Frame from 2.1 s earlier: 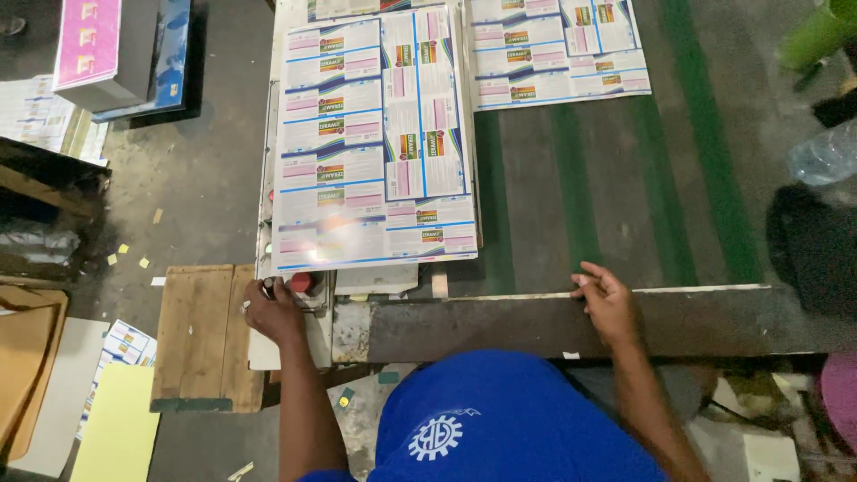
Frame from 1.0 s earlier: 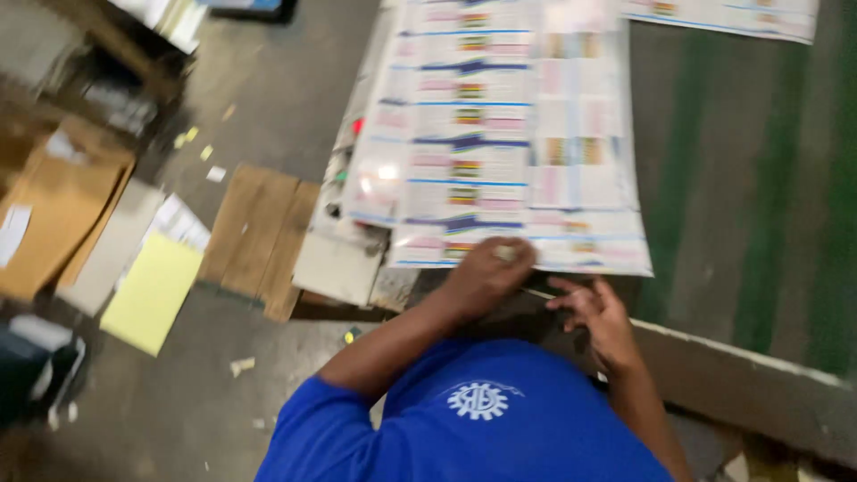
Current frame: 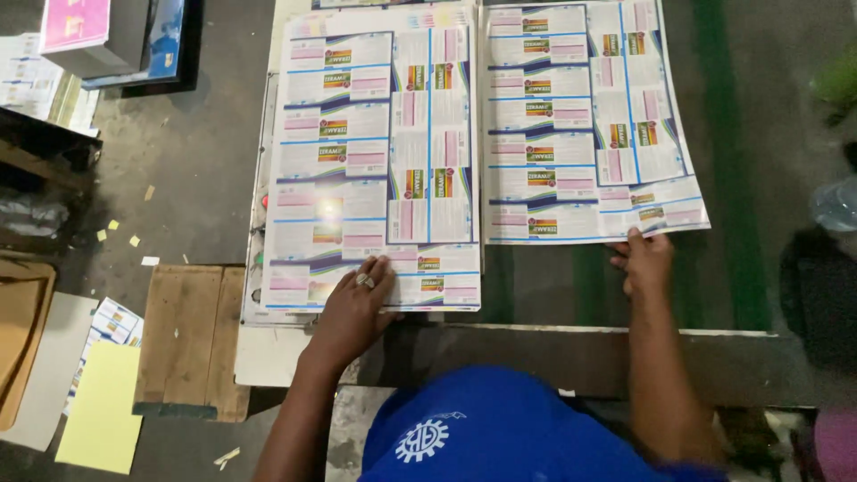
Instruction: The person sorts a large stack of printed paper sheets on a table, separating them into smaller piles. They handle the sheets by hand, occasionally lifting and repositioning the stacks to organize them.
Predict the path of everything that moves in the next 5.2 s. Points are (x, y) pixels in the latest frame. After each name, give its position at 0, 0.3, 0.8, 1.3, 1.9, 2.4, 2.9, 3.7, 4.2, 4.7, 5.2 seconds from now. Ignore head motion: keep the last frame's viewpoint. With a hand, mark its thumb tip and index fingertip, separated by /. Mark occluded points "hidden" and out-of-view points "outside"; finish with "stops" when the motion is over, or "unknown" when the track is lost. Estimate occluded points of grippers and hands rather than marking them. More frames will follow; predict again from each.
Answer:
printed label sheet: (587, 118) (584, 52) (566, 15) (566, 15) hidden hidden hidden hidden hidden hidden hidden
printed label sheet: (372, 167) (372, 171) (396, 169) (550, 175) (597, 193) (594, 153) (570, 94) (547, 106) (547, 106) hidden hidden
printed label sheet: hidden hidden (376, 170) (376, 170) (376, 170) (376, 170) (376, 170) (437, 183) (598, 208) (599, 158) (596, 109)
printed label sheet: hidden hidden hidden hidden hidden hidden hidden (288, 216) (288, 216) (374, 154) (379, 162)
left hand: (396, 314)/(390, 269) (384, 298)/(389, 277) (436, 297)/(443, 274) (270, 264)/(258, 255) (263, 290)/(250, 287) (247, 282)/(222, 280) (418, 313)/(402, 266) (495, 318)/(493, 286) (416, 302)/(410, 268) (392, 296)/(398, 273) (404, 285)/(408, 269)
right hand: (632, 228)/(631, 222) (622, 159)/(621, 153) (509, 282)/(503, 259) (640, 311)/(645, 300) (677, 325)/(678, 316) (661, 271)/(658, 264) (648, 181)/(642, 180) (544, 279)/(544, 264) (685, 327)/(689, 319) (661, 261)/(662, 255) (620, 242)/(623, 231)

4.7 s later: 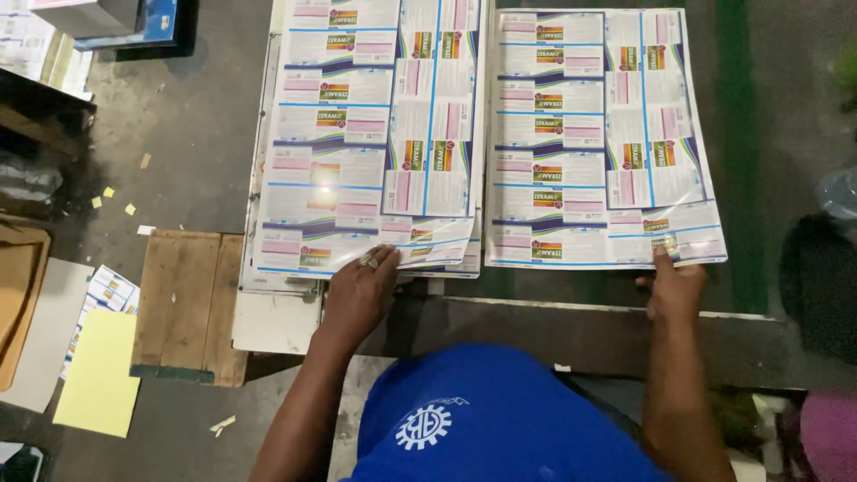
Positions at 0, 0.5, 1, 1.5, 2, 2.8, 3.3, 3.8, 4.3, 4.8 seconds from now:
printed label sheet: (600, 138) (600, 85) (600, 85) (600, 85) (600, 85) hidden hidden hidden hidden hidden
printed label sheet: (372, 131) (379, 138) (453, 169) (566, 210) (571, 207) (506, 94) stops
printed label sheet: hidden hidden (366, 152) (366, 152) (366, 152) (366, 152) (364, 160) (498, 201) (580, 213) (573, 143)
printed label sheet: hidden hidden hidden hidden hidden hidden (257, 186) (257, 186) (365, 135) (357, 144)
left hand: (390, 276)/(396, 253) (402, 265)/(406, 248) (408, 273)/(400, 249) (255, 261)/(241, 265) (256, 262)/(245, 257) (415, 285)/(400, 240) (435, 270)/(439, 244) (429, 283)/(417, 248) (381, 258)/(381, 241) (372, 259)/(376, 247)
right hand: (657, 245)/(658, 240) (617, 226)/(620, 215) (577, 278)/(574, 265) (683, 332)/(682, 320) (673, 333)/(671, 319) (643, 273)/(644, 259) (523, 276)/(514, 257) (617, 297)/(620, 282) (664, 324)/(667, 316) (648, 216)/(649, 211)

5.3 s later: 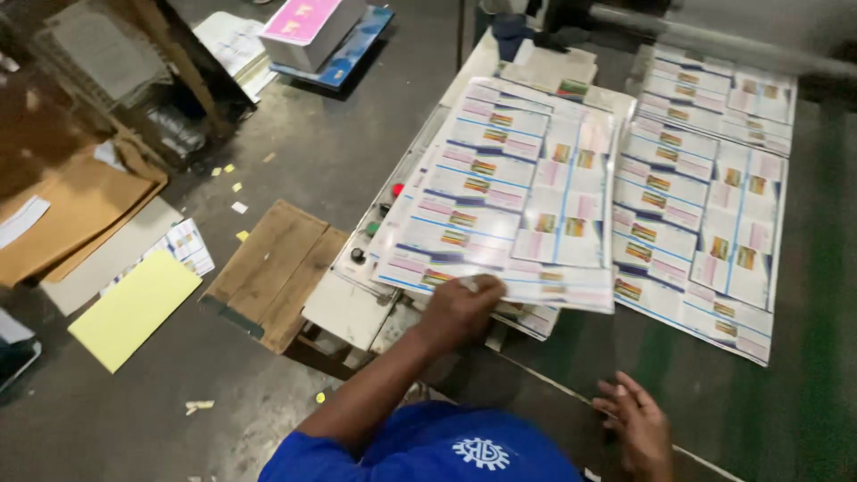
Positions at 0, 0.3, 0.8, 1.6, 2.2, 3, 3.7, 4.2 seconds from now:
printed label sheet: (512, 194) (545, 240) (681, 337) (704, 274) (720, 197) (720, 197) (720, 197) hidden
printed label sheet: hidden (428, 167) (428, 167) (505, 188) (555, 253) (679, 347) (681, 275) (731, 180)
printed label sheet: hidden hidden hidden hidden (435, 181) (497, 195) (512, 185) (521, 217)
left hand: (490, 304)/(502, 290) (541, 351)/(549, 333) (472, 306)/(477, 285) (458, 286)/(465, 277) (554, 384)/(559, 360) (479, 302)/(481, 281) (474, 289)/(480, 279) (530, 352)/(528, 335)
right hand: (626, 388)/(624, 375) (609, 359)/(602, 347) (699, 451)/(707, 427) (697, 406)/(698, 399) (602, 384)/(593, 378) outside (714, 425)/(710, 418) (585, 365)/(572, 351)

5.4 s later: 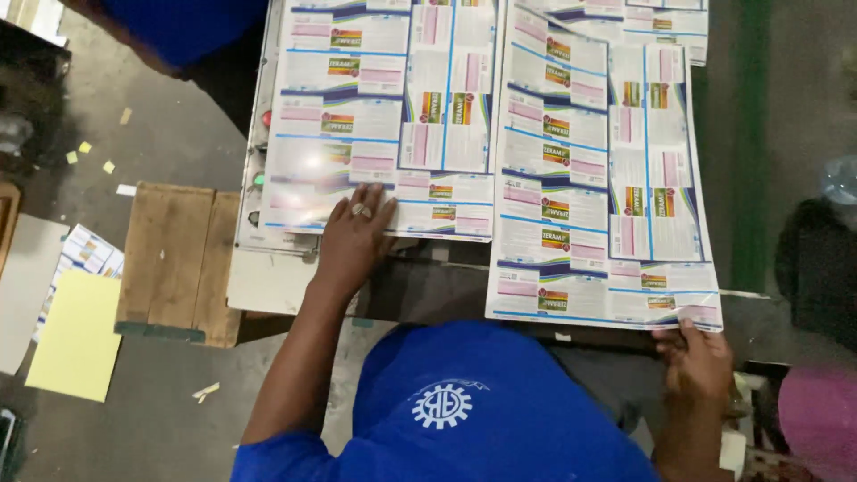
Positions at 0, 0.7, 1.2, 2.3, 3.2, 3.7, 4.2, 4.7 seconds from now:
printed label sheet: (603, 174) (618, 120) (634, 59) (634, 59) hidden hidden hidden hidden
printed label sheet: (386, 107) (396, 92) (435, 111) (634, 200) (717, 95) stops
printed label sheet: hidden hidden (289, 133) (392, 102) (451, 140) (551, 165) (640, 197) (628, 181)
printed label sheet: hidden hidden hidden hidden (306, 121) (306, 121) (401, 102) (397, 103)
left hand: (390, 236)/(391, 196) (378, 237)/(380, 218) (462, 252)/(471, 220) (385, 219)/(387, 205) (477, 259)/(480, 242) (425, 222)/(417, 191) (387, 234)/(386, 198) (379, 218)/(378, 203)
right hand: (685, 317)/(683, 307) (685, 236)/(683, 228) (570, 258)/(567, 239) (668, 319)/(670, 308) (557, 272)/(555, 250) (623, 280)/(619, 273) (675, 325)/(676, 314) (661, 306)/(658, 297)

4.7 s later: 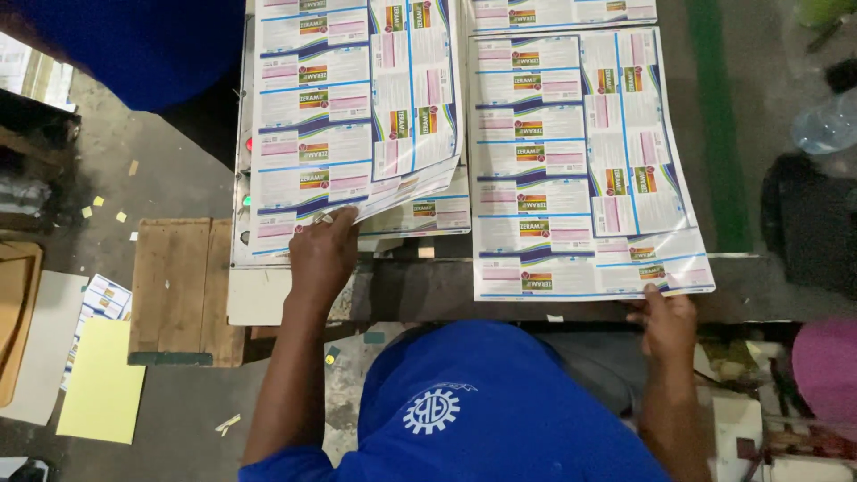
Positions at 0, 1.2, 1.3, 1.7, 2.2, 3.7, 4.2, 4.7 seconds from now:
printed label sheet: (584, 163) outside outside outside outside outside hidden hidden
printed label sheet: (355, 114) (501, 149) (540, 145) (597, 184) (596, 183) outside stops
printed label sheet: (422, 212) (422, 212) (422, 212) (346, 100) (361, 114) (603, 169) (603, 180) (585, 140)
printed label sheet: hidden hidden hidden hidden hidden (325, 123) (351, 103) (356, 107)
left hand: (355, 226)/(353, 212) (407, 239)/(393, 206) (398, 246)/(371, 201) (355, 224)/(356, 209) (371, 234)/(372, 221) (386, 240)/(371, 205) (356, 211)/(355, 202) (351, 217)/(351, 208)
right hand: (651, 286)/(648, 278) (600, 258)/(596, 254) (625, 265)/(623, 257) (667, 308)/(667, 297) (657, 310)/(656, 304) (668, 278)/(669, 263) (670, 303)/(671, 291) (651, 254)/(649, 246)

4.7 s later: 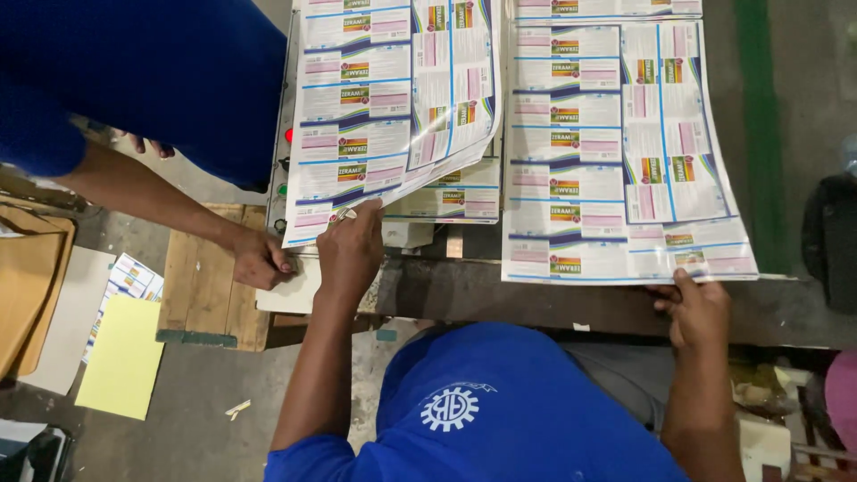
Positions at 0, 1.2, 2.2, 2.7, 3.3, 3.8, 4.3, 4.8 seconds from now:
printed label sheet: (619, 151) (696, 81) hidden hidden hidden hidden hidden hidden
printed label sheet: (395, 107) (574, 160) (637, 151) (587, 113) (587, 113) (587, 113) (587, 113) hidden
printed label sheet: (455, 194) (455, 194) (402, 105) (389, 130) (476, 157) (612, 193) (621, 173) (632, 92)
printed label sheet: hidden hidden hidden (287, 156) (287, 156) (387, 123) (395, 117) (384, 105)
left hand: (377, 215)/(377, 205) (403, 235)/(384, 186) (374, 223)/(374, 205) (419, 234)/(426, 215) (447, 244)/(434, 211) (392, 225)/(392, 207) (396, 229)/(394, 212) (356, 210)/(361, 195)
right hand: (679, 274)/(678, 265) (654, 290)/(652, 278) (668, 290)/(664, 281) (592, 270)/(582, 260) (621, 260)/(622, 249) (711, 329)/(711, 324) (695, 322)/(693, 312) (676, 262)/(675, 253)

